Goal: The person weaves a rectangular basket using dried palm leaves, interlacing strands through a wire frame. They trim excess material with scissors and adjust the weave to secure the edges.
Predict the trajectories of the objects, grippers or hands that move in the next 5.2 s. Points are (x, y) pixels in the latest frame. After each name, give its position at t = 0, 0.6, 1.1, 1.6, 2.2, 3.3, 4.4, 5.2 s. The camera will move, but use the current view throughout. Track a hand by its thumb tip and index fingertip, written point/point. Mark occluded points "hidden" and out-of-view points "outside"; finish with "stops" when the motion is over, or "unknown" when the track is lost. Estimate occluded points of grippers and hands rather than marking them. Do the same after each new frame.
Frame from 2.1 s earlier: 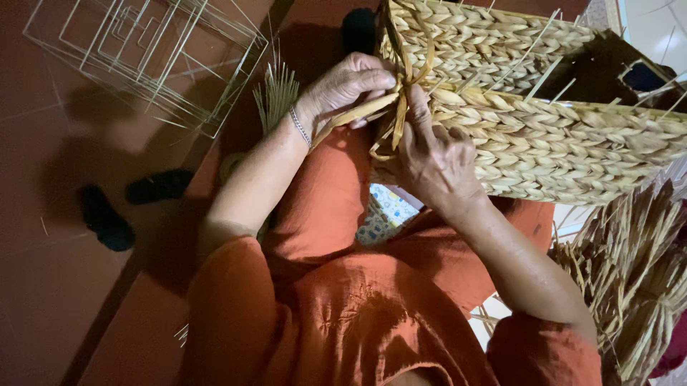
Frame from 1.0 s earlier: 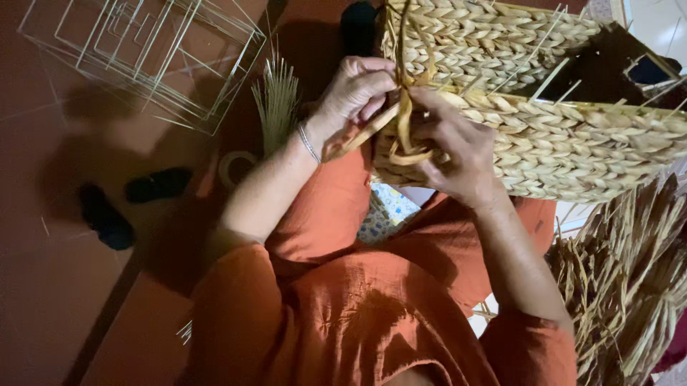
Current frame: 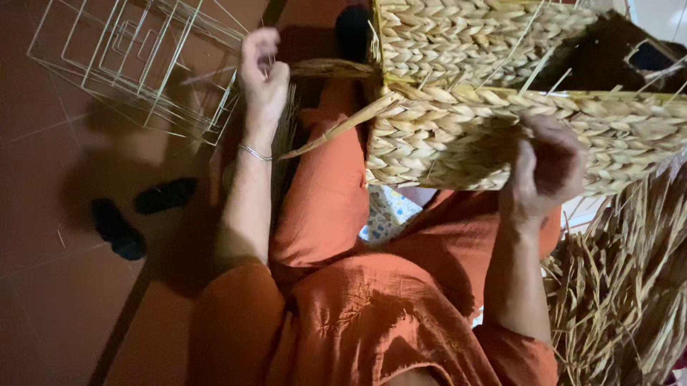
rectangular woven basket: (526, 96) (526, 96) (526, 96) (523, 91) (531, 92) (417, 44) (373, 90) (374, 105)
long brown dried leaf strand: (317, 69) (319, 60) (295, 68) hidden hidden (412, 156) stops
pale dried leaf strand: (341, 128) (341, 128) (341, 128) (341, 128) (350, 72) hidden (377, 49) (372, 148)
left hand: (277, 52)/(283, 34) (310, 61)/(306, 58) (267, 69)/(269, 65) (227, 70)/(209, 69) (373, 71)/(368, 65) (304, 95)/(258, 18) (313, 155)/(268, 108) (391, 124)/(410, 112)
right hand: (520, 136)/(536, 129) (528, 141)/(542, 138) (479, 137)/(479, 129) (419, 100)/(410, 70) (400, 77)/(402, 65) unknown

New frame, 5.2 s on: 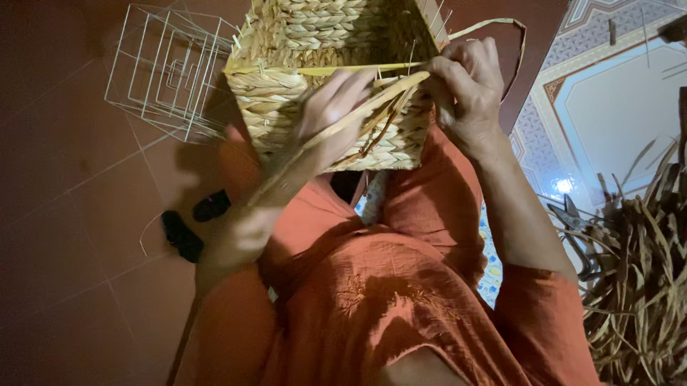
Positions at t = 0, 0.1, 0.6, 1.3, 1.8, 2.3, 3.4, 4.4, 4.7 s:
long brown dried leaf strand: (384, 123) (384, 123) (397, 112) (378, 130) (381, 122) (326, 92) (386, 102) (384, 99) (393, 91)
pale dried leaf strand: (343, 121) (348, 115) (336, 86) (360, 87) (285, 37) stops
left hand: (357, 92)/(370, 74) (387, 73)/(393, 44) (396, 115)/(404, 101) (345, 93)/(344, 86) (365, 139)/(366, 122) (301, 91)/(301, 78) (371, 111)/(380, 97) (378, 75)/(393, 65) (380, 69)/(386, 66)
right hand: (429, 74)/(432, 64) (430, 75)/(433, 64) (413, 73)/(417, 63) (424, 66)/(434, 63) (410, 75)/(414, 64) (398, 99)/(392, 76) (392, 121)/(399, 110) (390, 122)/(397, 102) (403, 113)/(408, 103)

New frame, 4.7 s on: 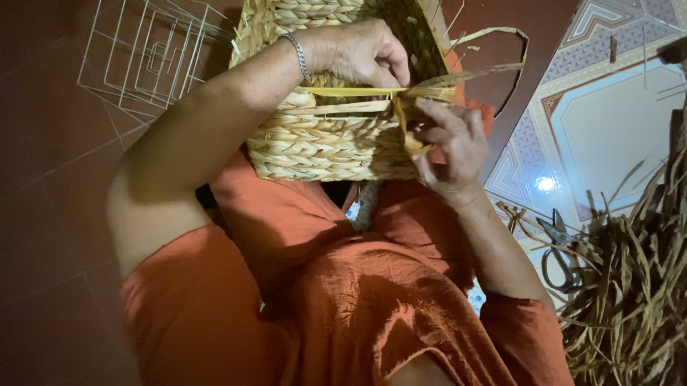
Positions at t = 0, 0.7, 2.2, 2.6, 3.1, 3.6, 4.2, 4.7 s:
rectangular woven basket: (341, 84) (342, 82) (346, 90) (348, 93) stops
long brown dried leaf strand: (406, 113) (353, 71) (352, 99) (295, 77) (378, 142) (448, 130) (454, 153) (431, 153)
pale dried leaf strand: (338, 108) (338, 108) (338, 108) (380, 118) (347, 126) (369, 116) (385, 118) (393, 100)
left hand: (394, 90)/(399, 85) (311, 57)/(313, 48) (333, 106)/(327, 97) (360, 99)/(348, 108) (372, 190)/(359, 197) (387, 192)/(368, 171) (371, 119)/(357, 117) (373, 90)/(370, 94)
right hand: (415, 137)/(423, 131) (499, 115)/(523, 105) (455, 132)/(458, 131) (449, 139)/(450, 138) (397, 155)/(382, 150) (436, 124)/(442, 122) (439, 117)/(448, 126) (437, 159)/(449, 171)

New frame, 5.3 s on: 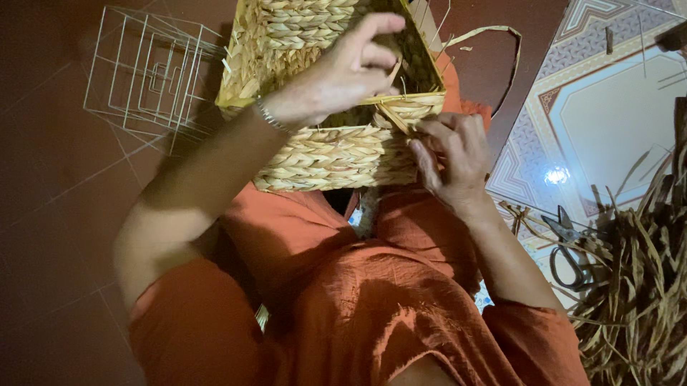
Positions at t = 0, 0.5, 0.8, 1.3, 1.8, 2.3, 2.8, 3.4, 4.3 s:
long brown dried leaf strand: (408, 129) (480, 180) (482, 174) (482, 174) (484, 174) (483, 171) (478, 167) (430, 166) (430, 166)
pale dried leaf strand: (393, 73) (380, 56) (359, 98) (371, 113) (362, 115) (360, 115) (361, 110) (417, 123) (476, 112)
left hand: (391, 79)/(406, 10) outside/(404, 8) (382, 52)/(385, 57) (388, 92)/(389, 91) (389, 103)/(387, 102) (398, 101)/(390, 99) (397, 94)/(397, 96) (388, 118)/(403, 61) (396, 107)/(390, 105)
right hand: (413, 138)/(423, 125) (400, 129)/(398, 102) (400, 128)/(400, 108) (402, 127)/(402, 107) (403, 127)/(404, 106) (405, 126)/(407, 107) (403, 105)/(416, 100) (442, 147)/(443, 147) (574, 108)/(572, 120)

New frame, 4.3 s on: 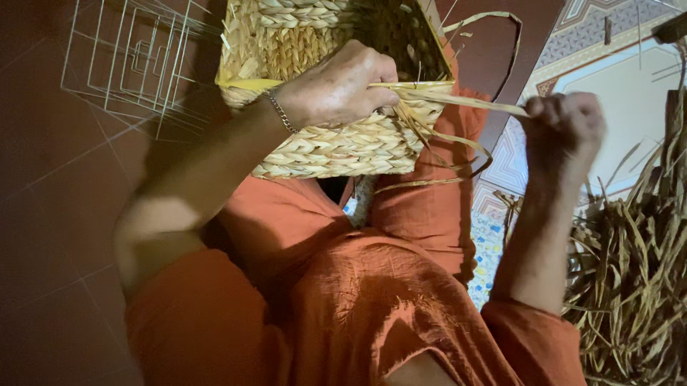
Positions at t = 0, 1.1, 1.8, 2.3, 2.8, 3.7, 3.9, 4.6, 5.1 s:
rectangular woven basket: (335, 80) (331, 81) (328, 84) (319, 86) (319, 86) (319, 91) (318, 88) stops
long brown dried leaf strand: (478, 150) (467, 129) (440, 124) (455, 143) (453, 159) (449, 197) stops
pale dried leaf strand: (472, 103) (423, 98) (437, 147) (431, 121) (412, 93) (401, 115) (403, 115) (418, 113) (419, 116)
left hand: (394, 98)/(388, 96) (414, 113)/(413, 94) (407, 83)/(398, 83) (399, 93)/(396, 92) (398, 99)/(403, 96) (399, 105)/(413, 99) (400, 106)/(407, 101) (397, 83)/(393, 87) (404, 99)/(390, 99)
right hand: (568, 101)/(565, 113) (455, 91)/(465, 91) (431, 120)/(441, 126) (463, 133)/(486, 111) (423, 117)/(424, 92) (414, 126)/(420, 106) (414, 120)/(426, 115) (425, 121)/(429, 98) (428, 101)/(429, 99)

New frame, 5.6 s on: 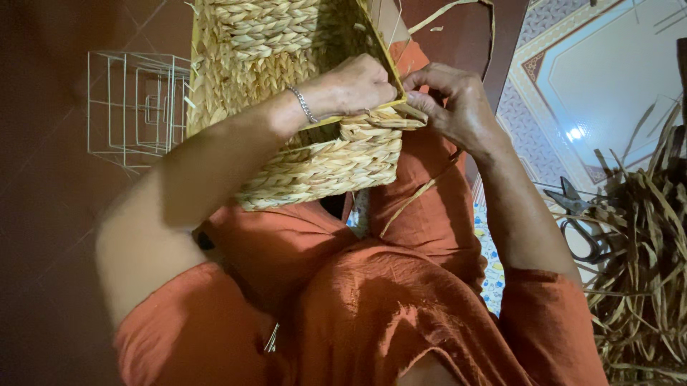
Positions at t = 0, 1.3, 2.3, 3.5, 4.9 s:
rectangular woven basket: (298, 102) (294, 107) (294, 103) (296, 99) (324, 94)
pale dried leaf strand: (408, 109) (407, 111) (406, 112) (421, 77) (440, 25)
left hand: (389, 94)/(370, 105) (384, 89)/(378, 94) (386, 87)/(372, 98) (377, 107)/(382, 92) (247, 136)/(221, 119)
right hand: (406, 100)/(407, 90) (410, 97)/(405, 86) (410, 91)/(408, 92) (443, 65)/(457, 69) (510, 89)/(507, 101)

